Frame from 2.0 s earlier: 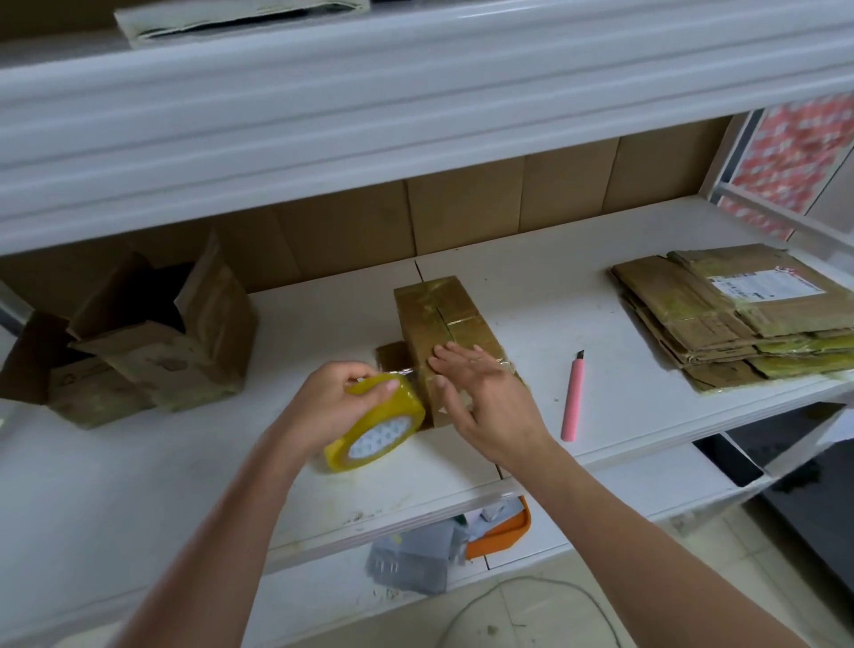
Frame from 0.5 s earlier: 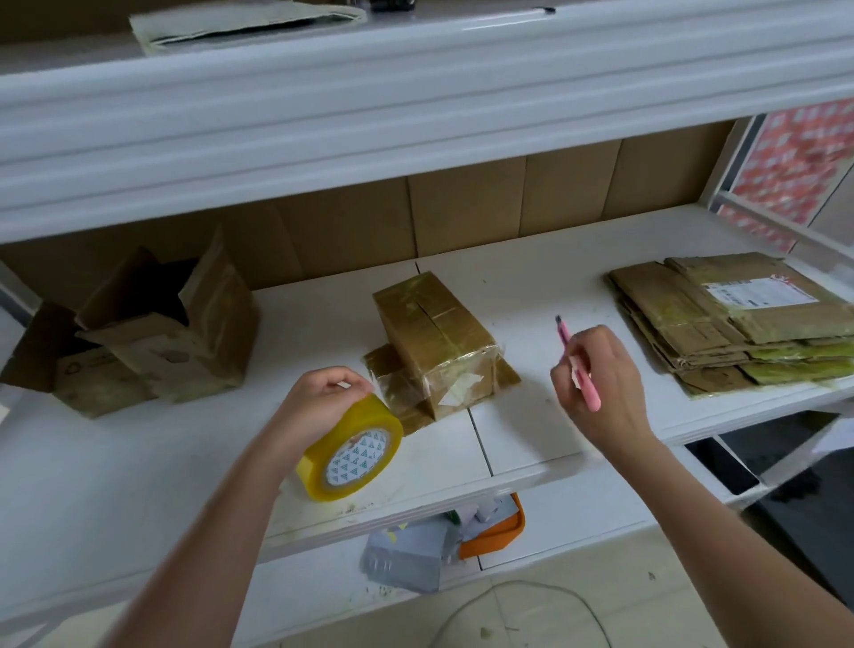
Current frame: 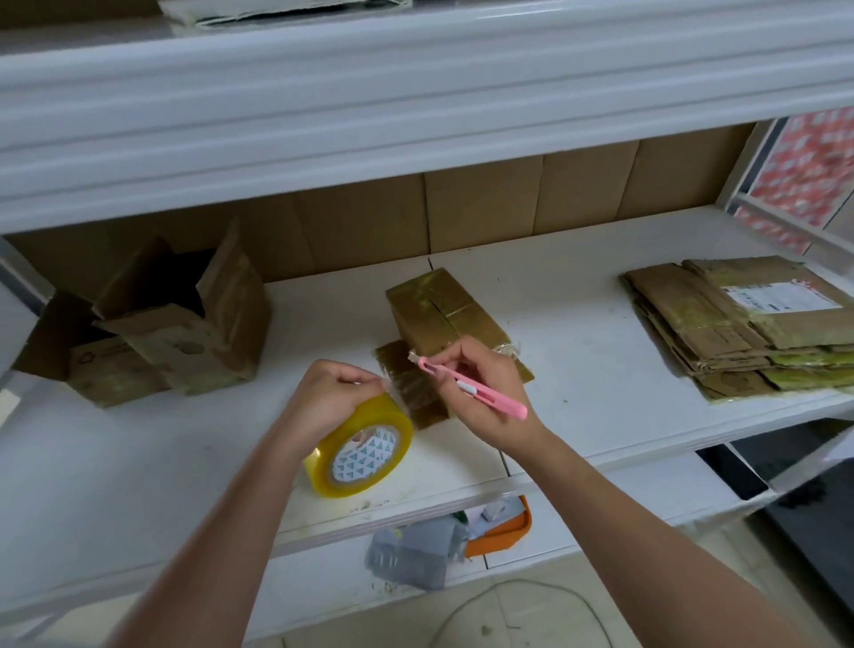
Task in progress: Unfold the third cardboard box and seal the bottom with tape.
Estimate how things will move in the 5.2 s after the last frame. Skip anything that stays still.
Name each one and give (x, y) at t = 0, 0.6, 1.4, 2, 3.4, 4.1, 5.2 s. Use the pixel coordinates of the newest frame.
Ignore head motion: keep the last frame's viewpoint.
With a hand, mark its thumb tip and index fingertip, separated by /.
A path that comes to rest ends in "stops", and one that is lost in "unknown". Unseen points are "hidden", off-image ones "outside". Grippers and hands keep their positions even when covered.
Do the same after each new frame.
yellow tape roll: (359, 448) (355, 442) (365, 451) (354, 459) (224, 464) (247, 443) (247, 443)
pink utility knife: (470, 387) (480, 414) (571, 397) (548, 407) stops
left hand: (388, 377)/(387, 384) (383, 373)/(382, 374) (395, 381)/(394, 384) (372, 383)/(379, 389) (274, 409)/(279, 382) (405, 354)/(410, 378) (433, 370)/(436, 374)
right hand: (438, 369)/(436, 364) (452, 401)/(454, 412) (595, 398)/(576, 361) (382, 405)/(390, 423) (311, 437)/(348, 392) (502, 332)/(483, 323) (513, 344)/(489, 331)

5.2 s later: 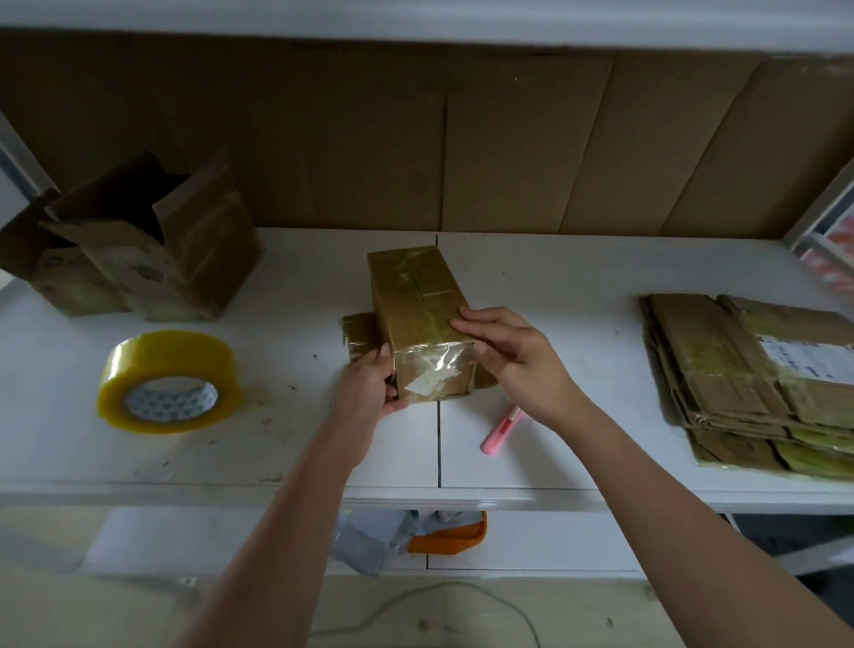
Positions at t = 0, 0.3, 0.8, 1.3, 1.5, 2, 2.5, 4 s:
left hand: (391, 353)/(396, 358) (373, 346)/(375, 309) (400, 345)/(433, 326) (399, 348)/(435, 328) (405, 352)/(438, 328) (421, 348)/(434, 327) (411, 353)/(429, 323) (411, 368)/(427, 326)
right hand: (479, 344)/(456, 324) (488, 346)/(462, 320) (496, 333)/(485, 355) (496, 364)/(497, 355) (505, 357)/(507, 353) (436, 353)/(447, 330) (465, 345)/(449, 327) (468, 362)/(453, 325)

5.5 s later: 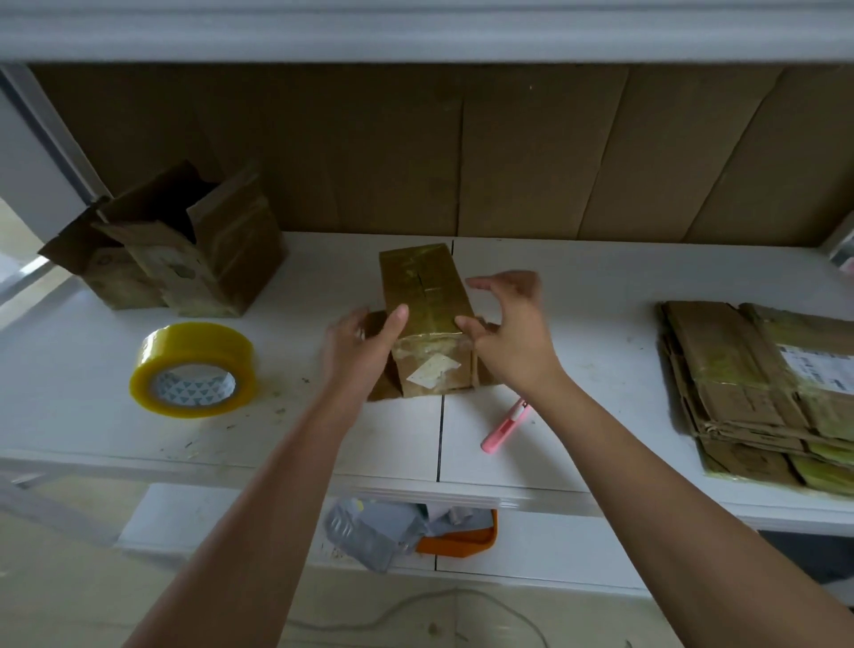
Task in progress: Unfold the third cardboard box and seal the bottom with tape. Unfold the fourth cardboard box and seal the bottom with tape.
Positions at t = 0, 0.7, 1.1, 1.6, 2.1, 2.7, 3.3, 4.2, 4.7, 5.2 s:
small cardboard box with torn white label: (427, 319) (439, 307) (448, 303) (456, 294) (450, 237) (442, 328) (437, 306) (313, 250) (300, 251) (300, 251)
larger worn cardboard box: (763, 367) (763, 367) (763, 367) (763, 367) (763, 367) (763, 367) (763, 367) (763, 367) (763, 367) (734, 376)
left hand: (403, 305)/(397, 311) (393, 320)/(382, 340) (395, 316)/(396, 335) (412, 326)/(401, 310) (392, 305)/(369, 280) (359, 369)/(351, 337) (394, 334)/(396, 317) (257, 262)/(261, 258) (395, 279)/(386, 259) (758, 381)/(732, 310)
right hand: (460, 312)/(462, 285) (472, 264)/(484, 225) (488, 261)/(502, 247) (527, 259)/(544, 281) (556, 258)/(565, 301) (524, 342)/(526, 325) (448, 337)/(454, 339) (312, 265)/(314, 260) (474, 270)/(470, 290) outside

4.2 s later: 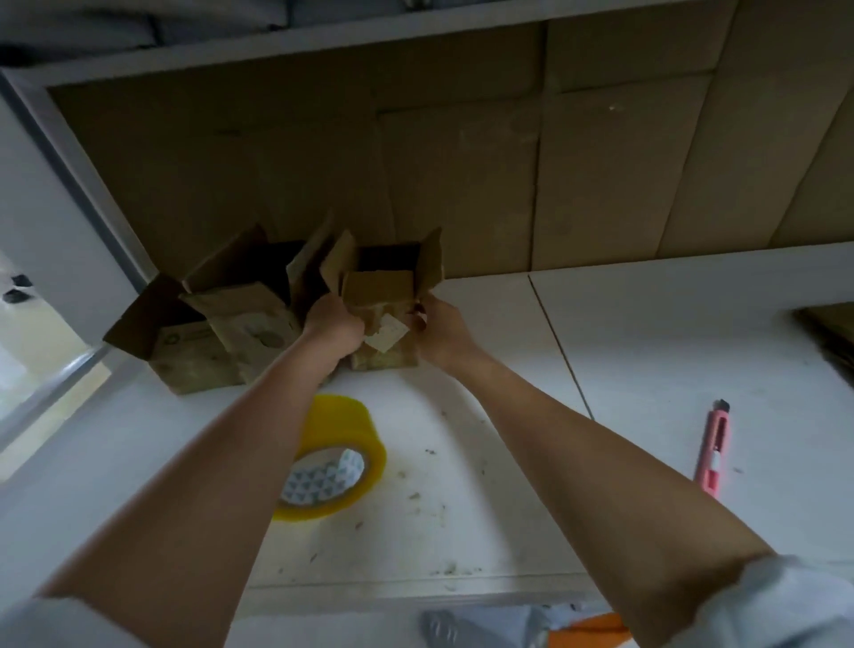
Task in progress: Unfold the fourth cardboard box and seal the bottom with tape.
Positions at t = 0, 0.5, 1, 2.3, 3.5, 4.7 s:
larger worn cardboard box: (830, 334) (830, 334) outside (757, 293) (488, 355) (502, 392)
left hand: (349, 318)/(348, 314) (527, 316)/(505, 296) outside outside (487, 266)/(528, 311) (538, 331)/(539, 294)
right hand: (412, 314)/(409, 309) (617, 294)/(619, 318) outside outside (759, 236)/(692, 252) (717, 312)/(707, 300)

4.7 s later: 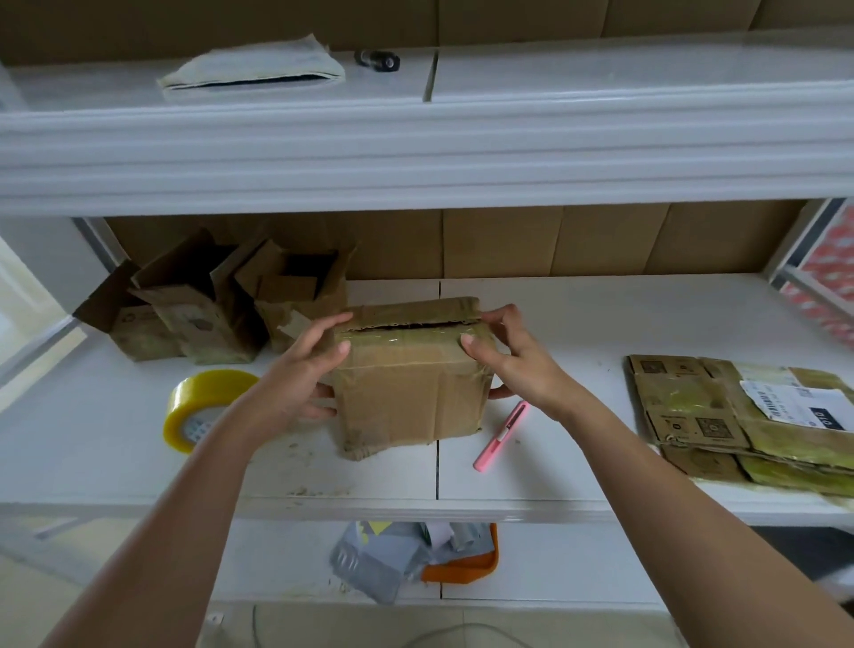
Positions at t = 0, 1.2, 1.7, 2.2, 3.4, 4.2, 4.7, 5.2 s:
yellow tape roll: (208, 412) (208, 412) (208, 412) (208, 412) (208, 412) (229, 415) (207, 416) (211, 417)
larger worn cardboard box: (407, 377) (409, 421) (455, 414) (462, 410) (483, 413) (476, 416) stops
left hand: (351, 338)/(357, 314) (341, 376)/(359, 351) (403, 377)/(401, 347) (411, 371)/(410, 343) (434, 368)/(430, 339) (235, 377)/(237, 359) (185, 389)/(194, 380) (172, 393)/(188, 380)
right hand: (464, 334)/(478, 324) (459, 377)/(462, 343) (516, 365)/(514, 334) (524, 372)/(521, 346) (539, 367)/(536, 328) (318, 418)/(304, 409) (272, 422)/(264, 407) (291, 405)/(278, 421)

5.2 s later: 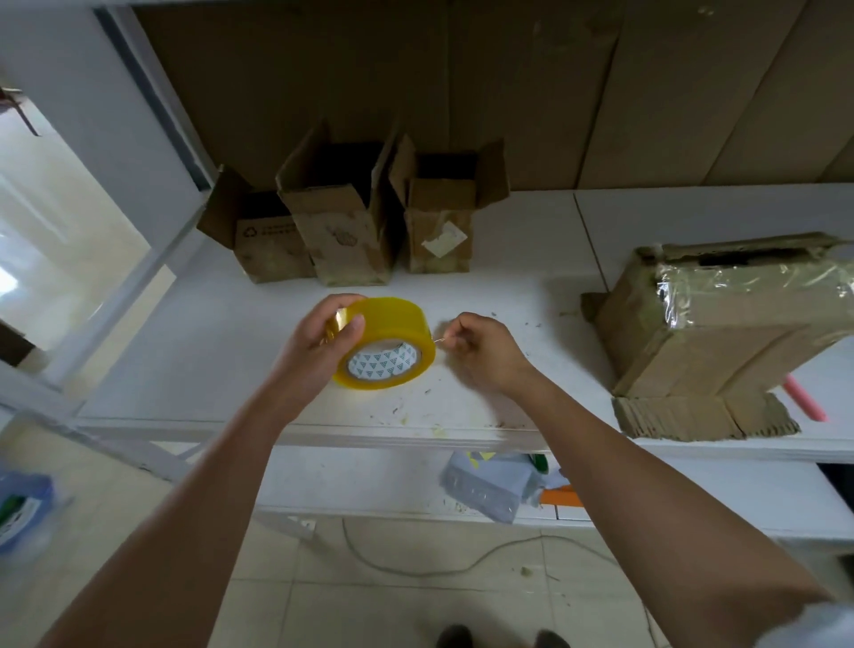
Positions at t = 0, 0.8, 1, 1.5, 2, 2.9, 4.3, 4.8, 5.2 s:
yellow tape roll: (383, 343) (607, 204) (716, 185) (762, 219) (742, 224) (758, 231) (797, 228) (800, 231) (720, 255)
larger worn cardboard box: (721, 334) (721, 334) (721, 334) (721, 334) (721, 334) (721, 334) (720, 353) (715, 348) (724, 341)
left hand: (358, 315)/(371, 301) (559, 130)/(570, 124) (717, 90)/(684, 88) (792, 182)/(711, 143) (692, 275)/(680, 221) (737, 252)/(727, 179) (755, 246)/(722, 159) (746, 247)/(745, 153) (685, 239)/(710, 169)
right hand: (466, 331)/(459, 349) (740, 172)/(730, 158) (826, 168)/(824, 158) (811, 239)/(814, 227) (823, 234)/(835, 221) (807, 293)/(820, 279) (776, 333)/(803, 248) (753, 323)/(775, 243) (728, 327)/(751, 244)

